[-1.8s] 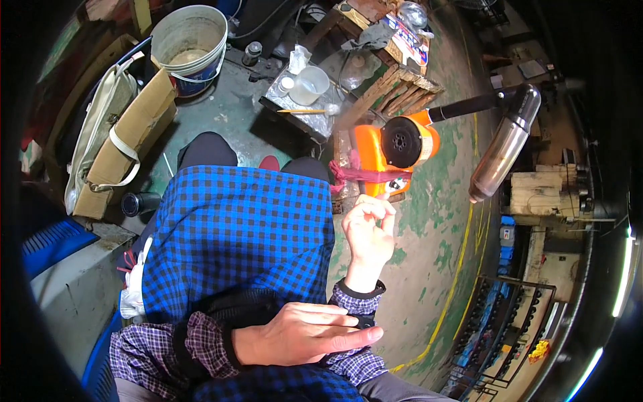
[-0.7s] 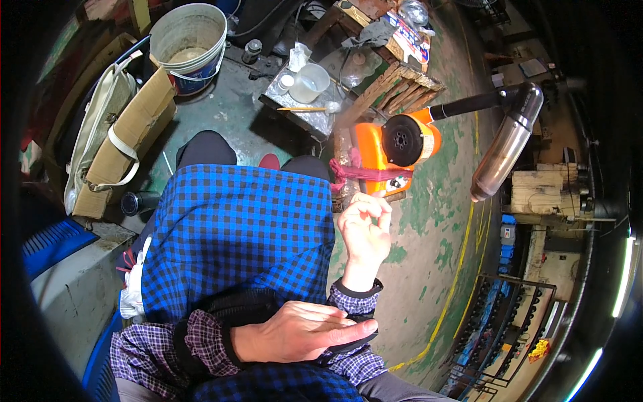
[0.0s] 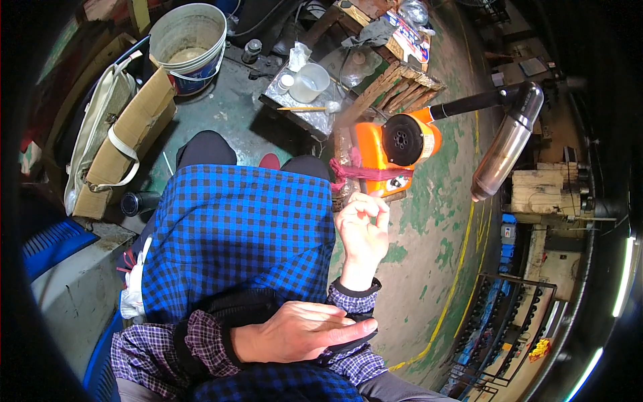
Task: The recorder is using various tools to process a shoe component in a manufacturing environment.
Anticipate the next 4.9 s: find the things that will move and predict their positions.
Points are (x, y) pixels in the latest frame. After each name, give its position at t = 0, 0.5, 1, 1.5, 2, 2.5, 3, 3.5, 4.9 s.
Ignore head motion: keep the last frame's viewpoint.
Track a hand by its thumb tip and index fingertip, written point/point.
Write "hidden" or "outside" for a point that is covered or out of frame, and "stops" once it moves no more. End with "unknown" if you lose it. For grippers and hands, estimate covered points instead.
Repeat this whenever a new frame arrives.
left hand: (334, 332)/(373, 322) (277, 270)/(251, 205) (221, 255)/(239, 216) (204, 248)/(238, 207) (202, 247)/(238, 207) unknown
right hand: (388, 204)/(385, 190) (384, 206)/(379, 194) (377, 199)/(364, 191) (376, 196)/(359, 186) (356, 184)/(342, 176) (318, 181)/(323, 173) (313, 172)/(320, 162) (314, 121)/(315, 119) unknown

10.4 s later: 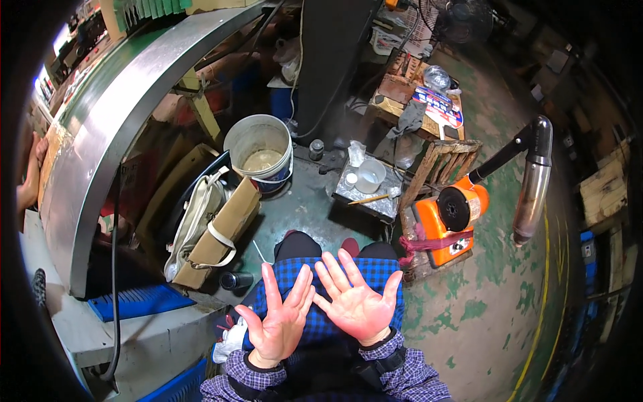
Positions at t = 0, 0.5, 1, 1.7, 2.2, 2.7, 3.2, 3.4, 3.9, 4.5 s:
right hand: (408, 270)/(338, 250) (409, 274)/(339, 253) (404, 282)/(330, 258) (395, 295)/(325, 261) (272, 336)/(307, 278) (261, 332)/(298, 275) (252, 358)/(263, 300) (252, 374)/(251, 315) (256, 390)/(242, 337) (266, 391)/(248, 359)

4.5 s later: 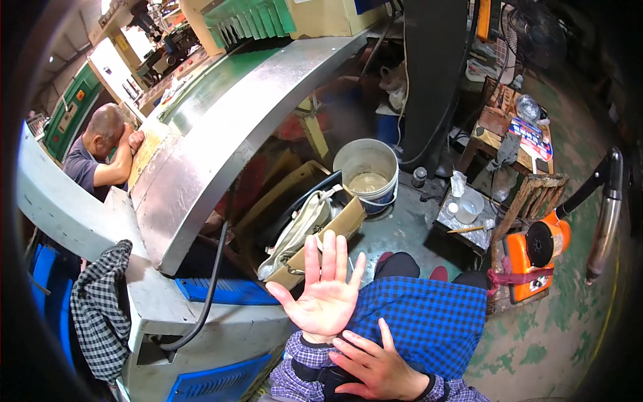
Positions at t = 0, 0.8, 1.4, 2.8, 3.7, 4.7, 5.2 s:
right hand: (339, 389)/(335, 357) (343, 378)/(344, 347) (346, 374)/(347, 345) (350, 369)/(351, 340) (380, 332)/(397, 299) (424, 299)/(457, 267) (425, 299)/(455, 271)

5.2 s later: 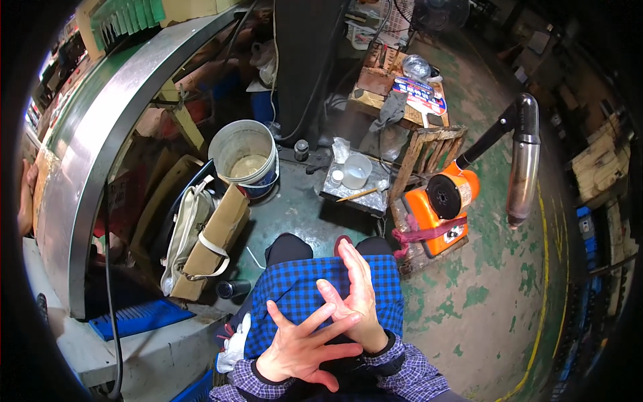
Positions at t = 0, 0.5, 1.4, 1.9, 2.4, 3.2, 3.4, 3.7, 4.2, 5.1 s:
left hand: (344, 386)/(357, 344) (341, 381)/(346, 343) (343, 382)/(351, 345) (336, 381)/(346, 352) (325, 364)/(309, 340) unknown
right hand: (319, 283)/(344, 247) (307, 294)/(335, 250) unknown

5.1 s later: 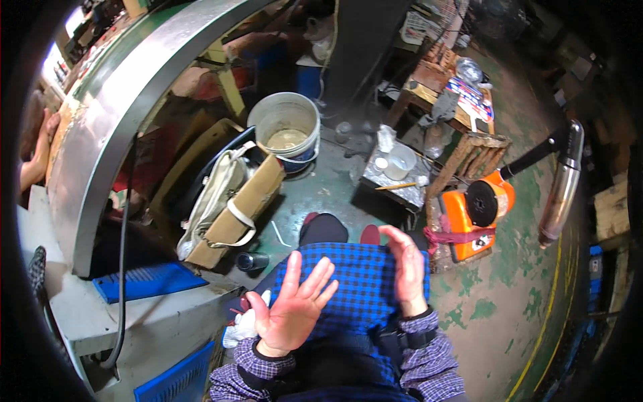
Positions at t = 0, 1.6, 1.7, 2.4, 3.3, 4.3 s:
left hand: (245, 293)/(297, 251) (326, 295)/(299, 246) (325, 295)/(300, 246) (313, 290)/(313, 256) (313, 289)/(320, 265) (336, 320)/(299, 256)
right hand: (412, 243)/(388, 229) (390, 221)/(396, 215) stops

